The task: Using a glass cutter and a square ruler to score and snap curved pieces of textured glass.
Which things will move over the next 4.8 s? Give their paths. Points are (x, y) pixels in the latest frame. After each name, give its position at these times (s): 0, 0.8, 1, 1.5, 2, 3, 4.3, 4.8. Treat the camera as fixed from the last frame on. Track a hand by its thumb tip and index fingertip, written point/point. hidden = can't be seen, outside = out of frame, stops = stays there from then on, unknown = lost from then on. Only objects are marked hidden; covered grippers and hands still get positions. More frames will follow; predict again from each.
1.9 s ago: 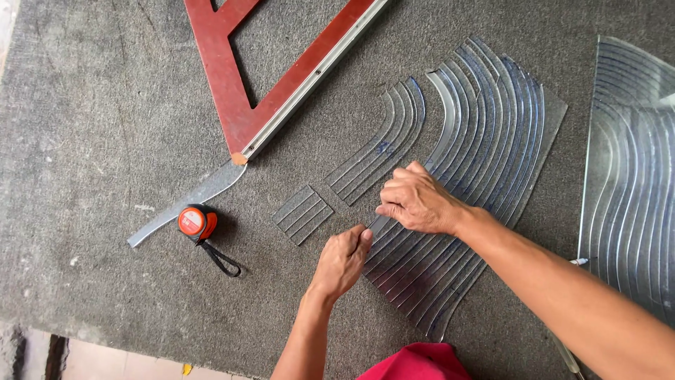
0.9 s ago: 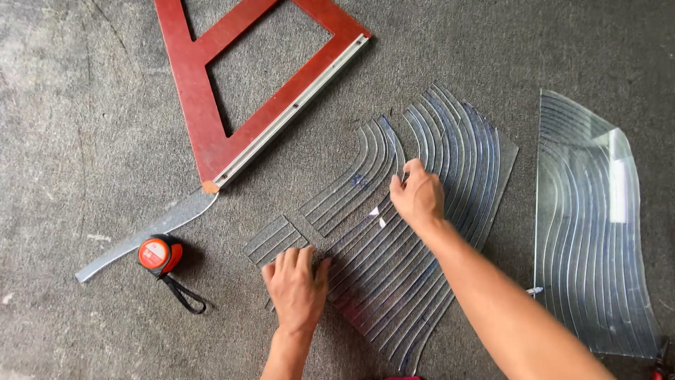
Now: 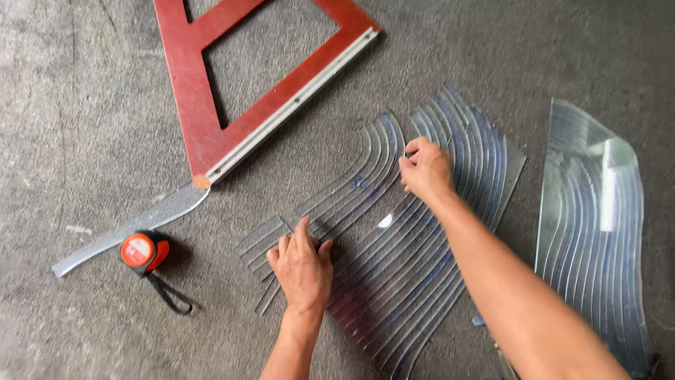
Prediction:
short glass strip 1: (268, 297) (268, 297) (268, 297) (268, 297) (268, 297) (286, 264) (302, 253) (277, 256)
long curved glass strip 2: hidden (411, 207) (427, 209) (431, 212) (407, 215) (399, 206) (405, 201) (389, 188)
short glass strip 2: hidden (349, 267) (364, 278) (343, 287) (285, 310) (293, 277) (307, 267) hidden
left hand: (333, 243)/(308, 216) (342, 277)/(340, 277) (356, 294)/(356, 303) (357, 300)/(349, 328) (284, 314)/(276, 314) (284, 288)/(270, 276) (319, 258)/(275, 224) (322, 257)/(303, 235)
right hand: (405, 160)/(409, 152) (411, 263)/(410, 249) (382, 247)/(398, 249) (371, 256)/(399, 272) (330, 266)/(350, 269) (399, 220)/(407, 215) (372, 232)/(377, 233) (392, 204)/(396, 191)

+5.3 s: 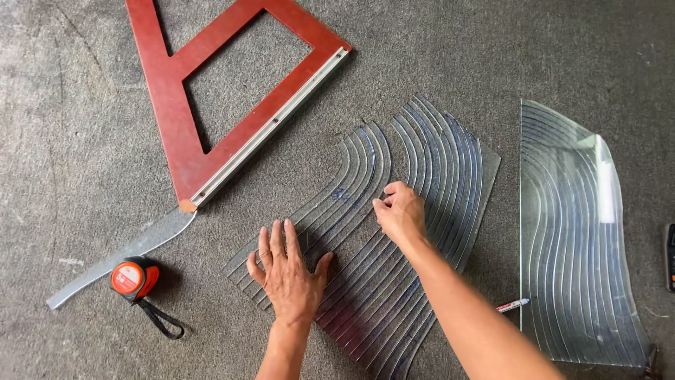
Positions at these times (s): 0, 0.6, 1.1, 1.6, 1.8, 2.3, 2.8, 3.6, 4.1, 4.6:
long curved glass strip 3: hidden hidden (400, 218) (406, 215) (407, 214) (402, 213) (392, 211) (376, 205) hidden hidden
short glass strip 3: hidden hidden (349, 300) (353, 288) (351, 287) (334, 298) (289, 297) hidden hidden hidden
left hand: (332, 256)/(287, 225) (337, 294)/(319, 281) (332, 308)/(337, 307) (344, 284)/(341, 307) (343, 287)/(338, 310) (335, 291)/(318, 300) (302, 296)/(290, 285) (341, 270)/(289, 227) (298, 293)/(240, 267) (273, 293)/(256, 290)
right hand: (380, 204)/(389, 193) (432, 291)/(430, 279) (368, 280)/(369, 254) (365, 271)/(379, 263) (366, 259)/(381, 266) (362, 258)/(372, 262) (366, 252)/(368, 237) (379, 226)/(388, 195) unknown

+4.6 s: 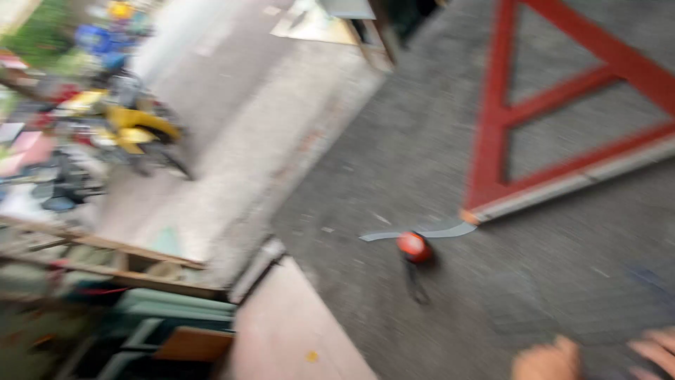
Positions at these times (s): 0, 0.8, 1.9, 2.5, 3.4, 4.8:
long curved glass strip 4: hidden (626, 296) (610, 294) (581, 287) stops
short glass strip 4: hidden (480, 332) (466, 305) (449, 312) stops
short glass strip 5: hidden hidden hidden hidden (527, 349) (457, 322)
left hand: (466, 279)/(452, 269) (487, 329)/(469, 328) (502, 327)/(476, 286) (518, 334)/(501, 292) (522, 360)/(508, 366) (457, 331)/(436, 301)
right hand: (627, 362)/(615, 332) (541, 307)/(554, 317) (588, 291)/(622, 280) (616, 313)/(633, 294) (555, 333)/(580, 349) (611, 330)/(617, 318)

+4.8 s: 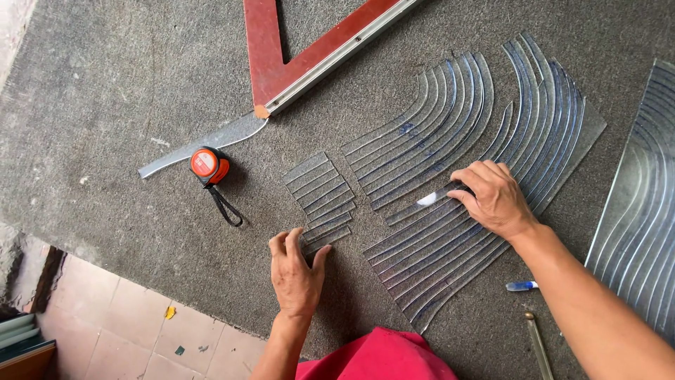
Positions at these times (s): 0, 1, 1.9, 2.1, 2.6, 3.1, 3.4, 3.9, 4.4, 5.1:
long curved glass strip 5: (467, 177) (437, 170) (431, 162) stops
short glass strip 5: (325, 240) (316, 235) (337, 257) (341, 263) (340, 255) stops
long curved glass strip 6: hidden hidden hidden hidden (540, 204) (534, 190) (518, 184) (509, 163) (491, 153) (471, 164)
short glass strip 6: hidden hidden hidden hidden (397, 254) (408, 245) (373, 247) (345, 239) (329, 258) hidden
left hand: (328, 247)/(299, 228) (382, 216)/(363, 187) (394, 259)/(379, 246) (395, 260)/(375, 248) (388, 261)/(382, 249) (413, 244)/(399, 257) (381, 245)/(367, 242) (370, 235)/(350, 221) (412, 219)/(354, 197) (400, 223)/(351, 208)
right hand: (449, 191)/(453, 179) (446, 177)/(456, 161) (496, 336)/(509, 325) (505, 345)/(513, 334) (448, 242)/(450, 216) (431, 210)/(457, 218) (427, 223)/(440, 207) (431, 200)/(439, 181) (480, 152)/(503, 128) (477, 149)/(495, 128)

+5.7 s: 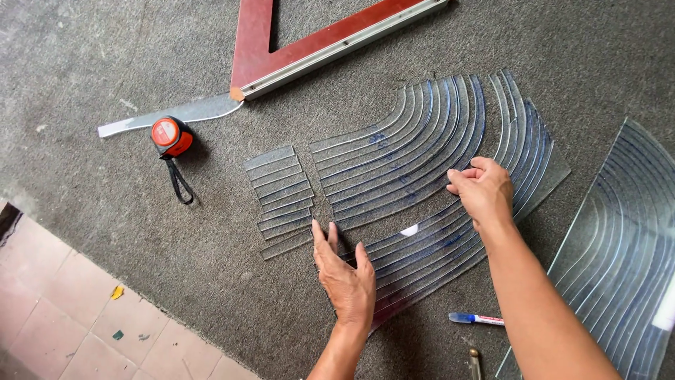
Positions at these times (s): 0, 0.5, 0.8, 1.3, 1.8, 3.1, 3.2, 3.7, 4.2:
long curved glass strip 7: hidden hidden hidden (454, 197) (457, 198) (455, 201) (453, 199) (448, 192) (432, 192)
short glass strip 7: hidden hidden hidden (343, 261) (353, 260) (278, 278) (279, 278) (296, 269) (293, 268)
left hand: (359, 248)/(312, 222) (360, 248)/(320, 219) (361, 251)/(320, 220) (350, 274)/(333, 250) (368, 274)/(349, 256) (346, 261)/(330, 247) (360, 255)/(347, 241) (362, 241)/(351, 230) (361, 239)/(337, 216)
right hand: (454, 176)/(475, 162) (446, 173)/(468, 158) (444, 179)/(466, 160) (404, 233)/(402, 220) (390, 244)/(402, 232) (464, 193)/(472, 183) (477, 183)/(485, 176) (478, 179)/(483, 173) (477, 175)/(484, 169)

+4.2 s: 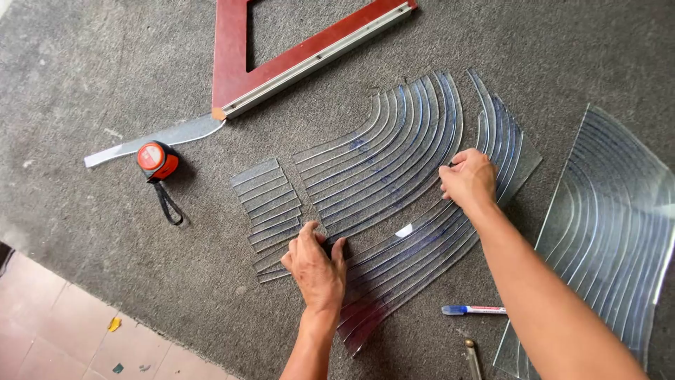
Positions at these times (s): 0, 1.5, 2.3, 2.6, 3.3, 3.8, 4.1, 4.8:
short glass strip 5: (272, 258) (272, 258) (272, 258) (272, 258) (272, 258) (272, 258) (272, 258) (284, 246)
short glass strip 7: (275, 274) (275, 274) (275, 274) (275, 274) (275, 274) (275, 274) (275, 274) (290, 253)
long curved glass strip 8: hidden hidden hidden (454, 189) (447, 199) (447, 199) (447, 192) (436, 192)
short glass strip 8: hidden hidden hidden (338, 268) (355, 267) (292, 287) (290, 281) (298, 258)
left hand: (343, 242)/(317, 222) (328, 259)/(295, 224) (328, 259)/(292, 222) (340, 276)/(329, 259) (358, 262)/(349, 275) (308, 294)/(303, 277) (294, 286)/(277, 269) (301, 260)/(283, 225)
right hand: (447, 173)/(454, 166) (440, 171)/(449, 155) (437, 171)/(450, 156) (417, 209)/(416, 204) (388, 240)/(407, 238) (392, 259)/(403, 239) (409, 237)/(411, 226) (406, 219)/(411, 210)

